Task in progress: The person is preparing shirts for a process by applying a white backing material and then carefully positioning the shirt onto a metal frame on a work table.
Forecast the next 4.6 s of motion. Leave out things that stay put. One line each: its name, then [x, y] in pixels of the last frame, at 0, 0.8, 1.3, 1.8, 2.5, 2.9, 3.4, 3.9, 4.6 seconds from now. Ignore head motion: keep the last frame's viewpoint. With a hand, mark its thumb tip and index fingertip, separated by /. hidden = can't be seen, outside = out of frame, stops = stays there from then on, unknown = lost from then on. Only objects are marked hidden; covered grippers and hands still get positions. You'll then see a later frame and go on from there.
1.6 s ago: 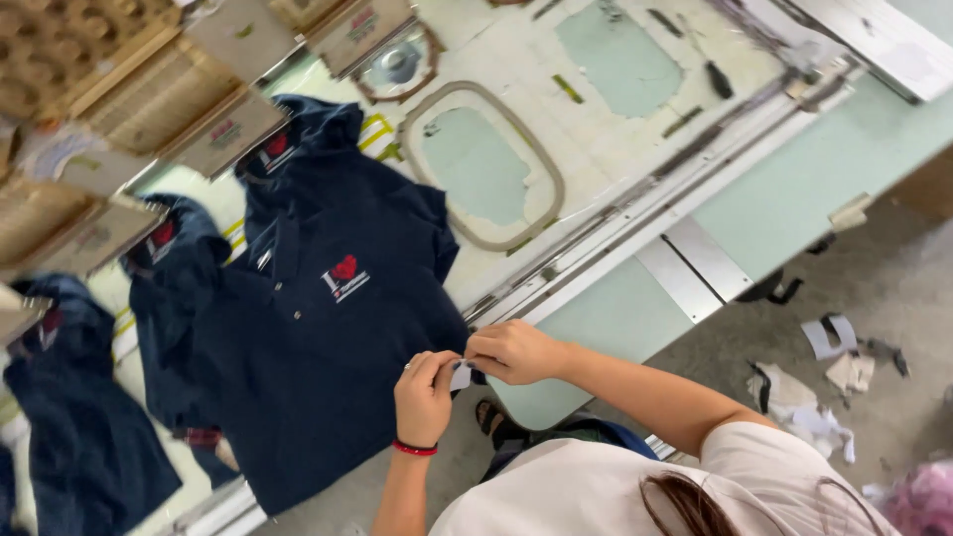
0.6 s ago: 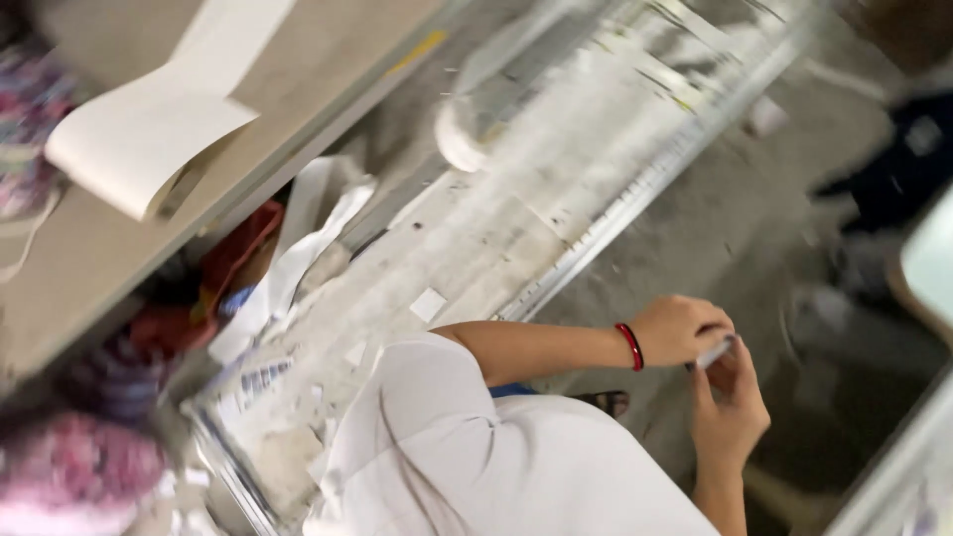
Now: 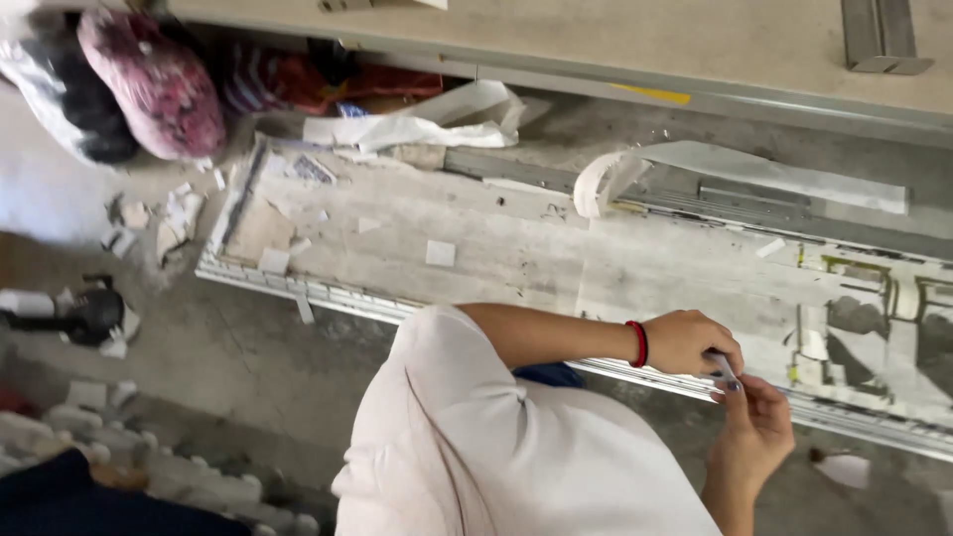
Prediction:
small white paper piece: [724, 368] outside outside hidden hidden hidden outside outside outside
left hand: [717, 364]/[739, 379] outside outside outside outside outside outside outside outside
right hand: [737, 388]/[742, 384] outside outside outside outside outside outside outside outside

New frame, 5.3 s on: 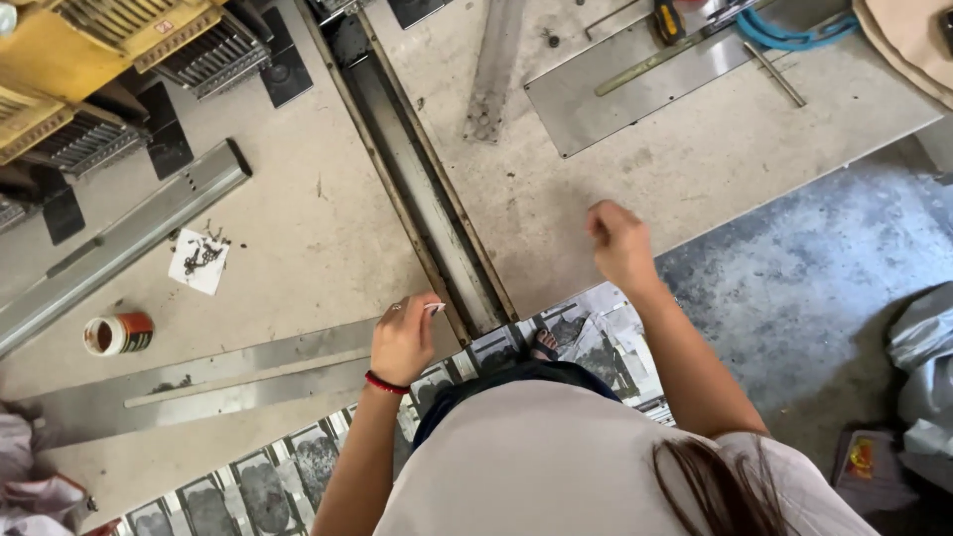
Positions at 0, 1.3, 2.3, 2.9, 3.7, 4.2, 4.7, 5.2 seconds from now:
small white paper piece: [435, 307] outside hidden hidden hidden outside outside outside
left hand: [428, 308]/[436, 309] outside outside outside outside outside outside outside
right hand: [600, 229]/[588, 231] [175, 444]/[158, 461] outside outside outside outside outside outside

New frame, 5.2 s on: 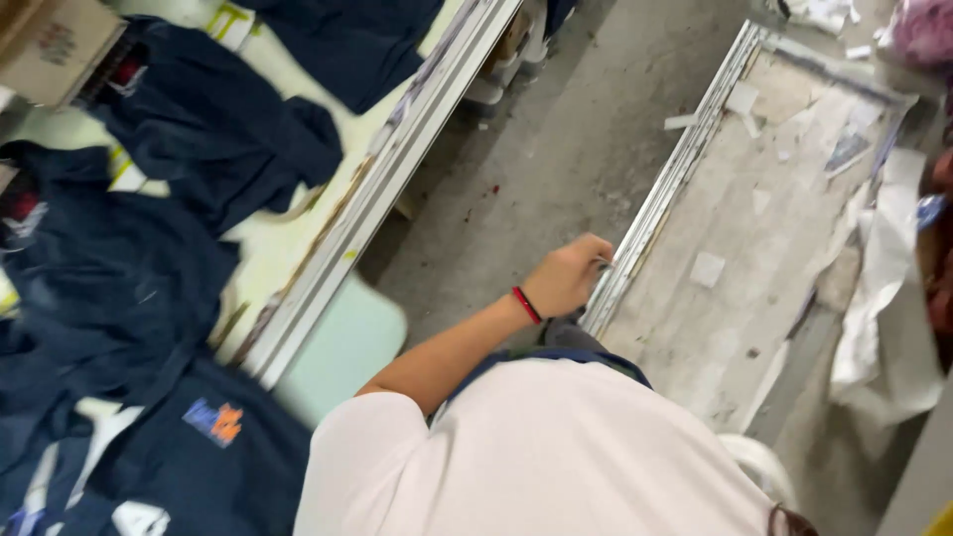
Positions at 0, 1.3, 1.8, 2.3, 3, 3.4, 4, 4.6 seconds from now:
small white paper piece: [603, 264] hidden hidden outside outside outside outside outside
left hand: [595, 266]/[606, 265] [456, 17]/[452, 10] outside outside outside outside outside outside
right hand: [692, 393]/[689, 405] outside outside unknown

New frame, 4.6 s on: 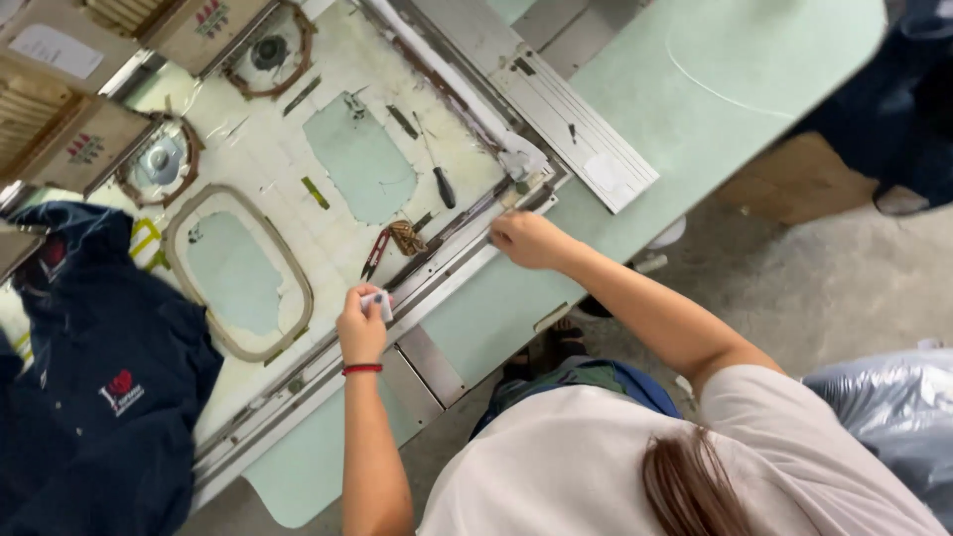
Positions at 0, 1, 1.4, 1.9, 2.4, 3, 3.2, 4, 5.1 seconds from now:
small white paper piece: [378, 304] [406, 321] [406, 318] [400, 337] [391, 320] [377, 300] [383, 290] [386, 287] [503, 257]
red thread snips with brown cloth tie: [392, 241] [392, 241] [392, 241] [392, 241] [369, 274] [422, 270] [410, 271] [421, 273] [531, 235]
black-handled screwdriver: [441, 179] [457, 160] [453, 164] [463, 167] stops
left hand: [377, 301]/[380, 293] [403, 315]/[404, 308] [399, 316]/[406, 308] [397, 330]/[400, 322] [388, 313]/[391, 309] [375, 294]/[349, 289] [379, 280]/[357, 276] [383, 275]/[366, 272] [506, 248]/[501, 237]
right hand: [492, 243]/[497, 243] [465, 186]/[454, 158] [460, 168]/[448, 143] [470, 177]/[463, 156] [378, 268]/[368, 258] [403, 255]/[383, 251] [399, 262]/[381, 255] [414, 263]/[398, 258] [591, 285]/[581, 272]

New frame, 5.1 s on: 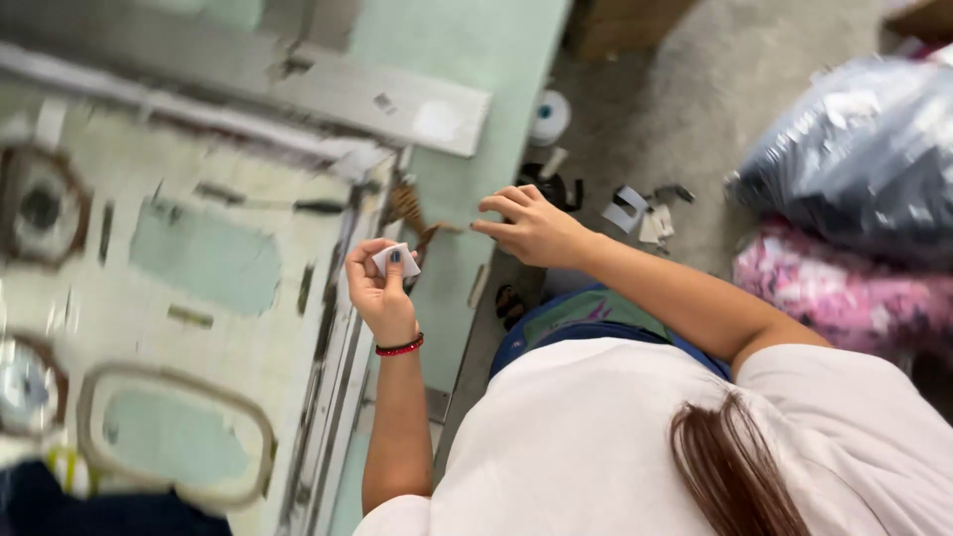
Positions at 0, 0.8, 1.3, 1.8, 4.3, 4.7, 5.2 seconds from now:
small white paper piece: [396, 262] outside outside outside outside outside outside
left hand: [394, 251]/[381, 245] outside outside outside outside outside outside
right hand: [494, 230]/[477, 226] outside/[949, 53] outside outside outside outside outside

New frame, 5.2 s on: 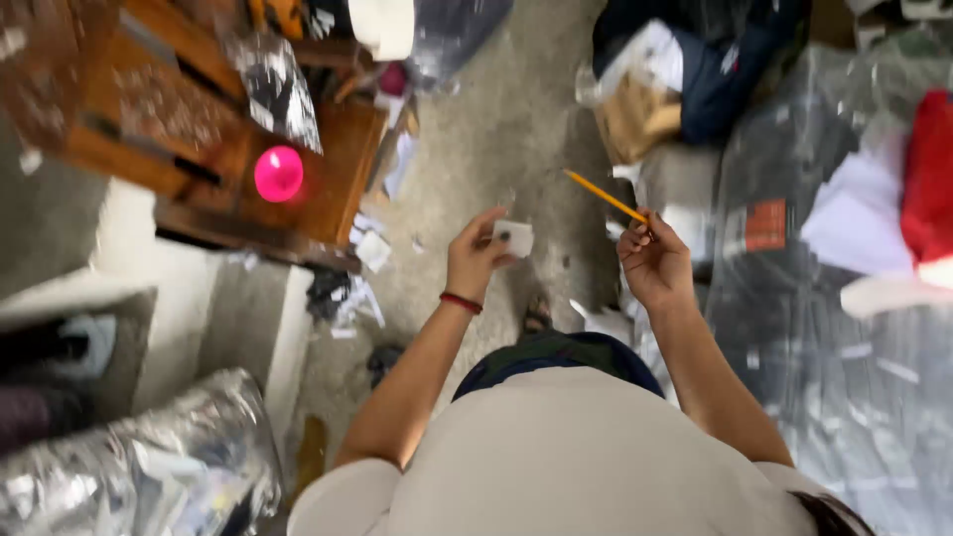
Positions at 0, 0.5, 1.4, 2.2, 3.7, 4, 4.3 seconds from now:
small white paper piece: [514, 238] outside outside outside outside outside outside
yellow pencil: [609, 198] outside outside outside outside outside outside
left hand: [504, 234]/[500, 206] outside outside outside outside outside outside
right hand: [650, 208]/[646, 210] outside outside outside outside outside outside

